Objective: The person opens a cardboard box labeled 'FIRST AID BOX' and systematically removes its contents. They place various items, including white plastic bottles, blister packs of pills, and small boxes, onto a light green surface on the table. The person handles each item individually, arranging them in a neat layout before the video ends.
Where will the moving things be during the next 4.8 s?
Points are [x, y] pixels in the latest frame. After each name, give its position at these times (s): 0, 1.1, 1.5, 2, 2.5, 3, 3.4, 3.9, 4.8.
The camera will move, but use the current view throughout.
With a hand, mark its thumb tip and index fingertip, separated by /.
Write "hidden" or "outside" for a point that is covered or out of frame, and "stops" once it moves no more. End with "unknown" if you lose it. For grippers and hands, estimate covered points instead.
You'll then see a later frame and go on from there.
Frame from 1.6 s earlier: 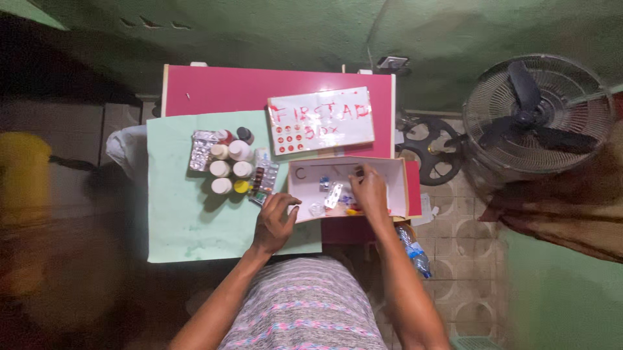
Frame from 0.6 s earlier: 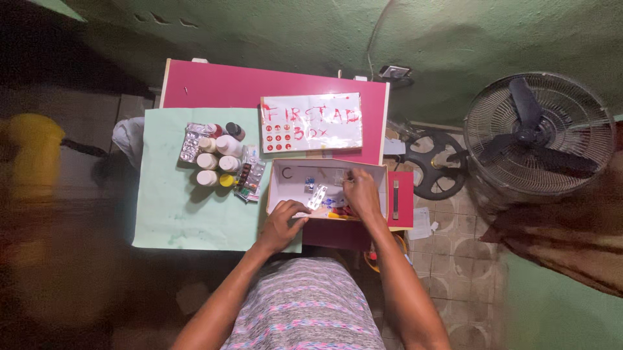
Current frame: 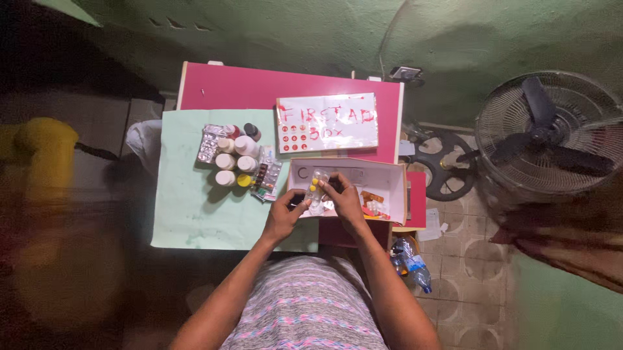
clear blister pack of yellow pills: [315, 185] [206, 149] hidden hidden hidden hidden hidden hidden hidden
small blue and silver blister pack: [321, 187] [321, 187] [321, 187] [318, 186] [315, 184] [284, 179] [211, 152] [216, 153] [202, 154]
silver blister strip: [325, 204] [325, 204] [325, 204] [325, 204] [325, 204] [325, 204] [325, 204] [320, 187] [261, 174]
left hand: [308, 203]/[308, 196] [210, 155]/[206, 152] [209, 168]/[204, 158] [270, 220]/[273, 211] [286, 203]/[286, 192] [276, 185]/[276, 179] [206, 160]/[206, 157] [211, 160]/[209, 158] [222, 188]/[218, 177]
right hand: [322, 184]/[323, 181] [327, 185]/[332, 183] [328, 187]/[336, 176] [329, 186]/[331, 178] [323, 185]/[325, 179] [314, 186]/[319, 182] [335, 193]/[335, 190] [308, 195]/[314, 185] [259, 184]/[259, 170]

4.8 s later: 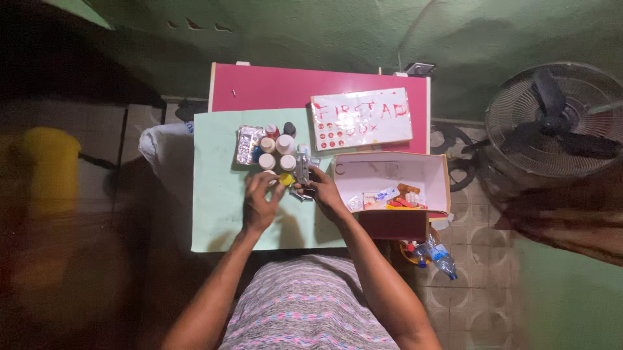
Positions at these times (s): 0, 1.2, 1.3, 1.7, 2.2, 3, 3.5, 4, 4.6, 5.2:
silver blister strip: [303, 172] [264, 170] [251, 159] [245, 146] [248, 145] hidden hidden hidden hidden hidden
red and white medicine packet: hidden hidden hidden hidden [370, 204] [370, 204] [370, 204] [370, 204] [374, 174] [333, 182]
blister pack of pale round tablets: hidden hidden hidden hidden hidden hidden hidden [383, 191] [385, 176] [362, 176]
left hand: [282, 187]/[277, 176] [261, 172]/[265, 167] [250, 165]/[251, 161] [246, 154]/[240, 145] [249, 155]/[244, 147] [365, 219]/[371, 212] [362, 217]/[370, 211] [363, 217]/[371, 211] [373, 204]/[371, 192] [334, 189]/[333, 186]
right hand: [308, 182]/[304, 168] [313, 191]/[311, 175] [327, 188]/[326, 174] [361, 195]/[362, 183] [396, 183]/[397, 174] [390, 195]/[385, 188] [382, 193]/[383, 188] [382, 194]/[381, 190] [393, 180]/[394, 175] [366, 181]/[362, 180]

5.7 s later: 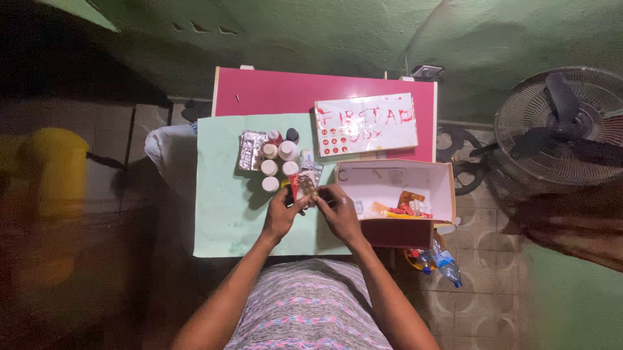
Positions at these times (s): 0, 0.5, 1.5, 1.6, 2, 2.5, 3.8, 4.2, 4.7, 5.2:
red and white medicine packet: [299, 185] [233, 174] [254, 188] stops
blister pack of pale round tablets: [308, 186] [241, 176] hidden hidden hidden hidden hidden hidden hidden hidden
amber blister pack: [411, 199] [411, 199] [411, 199] [411, 199] [414, 200] [407, 181] [328, 188] [298, 205] [287, 214] [285, 211]
blister pack of white pills: [420, 207] [420, 207] hidden hidden hidden hidden [265, 198] [252, 197] [257, 192] hidden
left hand: [306, 198]/[305, 192] [241, 182]/[238, 179] [274, 192]/[268, 180] [298, 196]/[294, 185] [369, 222]/[374, 214] [377, 217]/[375, 206] [269, 200]/[260, 192] [254, 198]/[247, 191] [253, 199]/[251, 192] [281, 203]/[281, 197]
right hand: [314, 198]/[316, 192] [342, 196]/[343, 187] [402, 198]/[409, 190] [406, 202]/[408, 193] [409, 201]/[408, 193] [406, 185]/[407, 176] [334, 188]/[331, 182] [303, 204]/[303, 198] [290, 218]/[292, 211] [328, 209]/[329, 203]

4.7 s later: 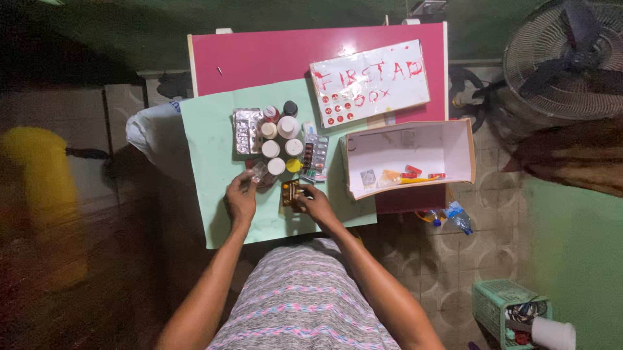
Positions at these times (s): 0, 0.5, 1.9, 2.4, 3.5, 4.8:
small blister pack of dark capsules: hidden hidden hidden [405, 155] [247, 168] [264, 171]
left hand: [254, 182]/[251, 175] [288, 185]/[288, 179] [394, 194]/[396, 184] [391, 180]/[385, 166] [243, 177]/[238, 175] [337, 190]/[337, 182]
right hand: [295, 196]/[296, 188] [339, 185]/[338, 178] [398, 149]/[411, 144] [399, 159]/[392, 144] [369, 163]/[368, 155] [381, 171]/[379, 167]

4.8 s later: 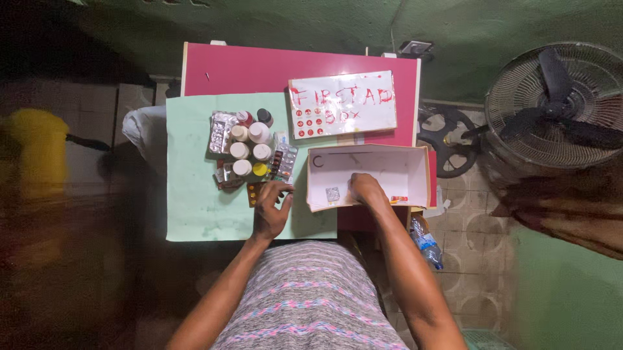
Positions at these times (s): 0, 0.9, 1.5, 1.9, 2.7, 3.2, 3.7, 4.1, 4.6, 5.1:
small clear sachet of orange pills: hidden [327, 189] [277, 185] [217, 161] [223, 175] stops
left hand: [291, 196]/[291, 188] [321, 207]/[318, 181] [272, 186]/[273, 183] [214, 162]/[212, 161] [316, 214]/[322, 207] [323, 218]/[335, 211] [323, 223]/[332, 215] [325, 224]/[332, 218] [322, 223]/[331, 220] [332, 218]/[338, 213]
right hand: [354, 190]/[354, 186] [336, 191]/[334, 184] [320, 175]/[319, 169] [315, 185]/[317, 180] [379, 184]/[387, 173] [381, 199]/[381, 183] [381, 193]/[379, 186] [362, 194]/[373, 186] [369, 184]/[372, 185] [361, 180]/[370, 180]

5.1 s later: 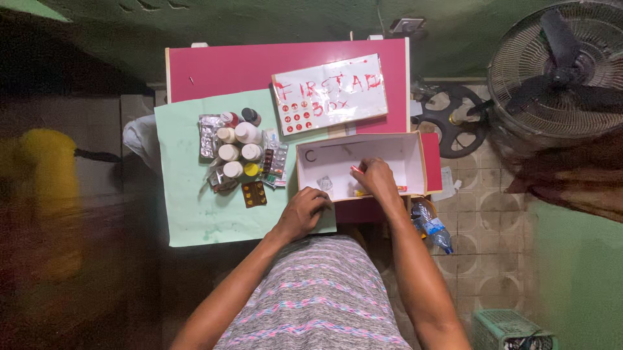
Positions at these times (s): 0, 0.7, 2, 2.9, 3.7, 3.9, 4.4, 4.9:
pair of small red tubes: [357, 171] [313, 183] [326, 204] [328, 205] [325, 206] [324, 205] [319, 196] [316, 185]
small red sachet: [402, 189] [402, 189] hidden [375, 176] hidden hidden hidden [347, 178]
small square silver blister pack: [325, 183] [325, 183] [325, 183] [325, 183] [325, 183] [326, 187] [338, 167] [341, 174]
left hand: [321, 212]/[326, 207] [306, 169]/[323, 173] [332, 210]/[336, 204] [333, 211]/[338, 204] [332, 212]/[337, 206] [331, 211]/[336, 205] [325, 198]/[331, 193] [306, 176]/[321, 171]
right hand: [352, 171]/[362, 170] [318, 197]/[319, 184] [388, 194]/[389, 189] [373, 177]/[380, 176] [332, 190]/[330, 178] [330, 190]/[330, 180] [338, 169]/[337, 166] [354, 164]/[346, 162]

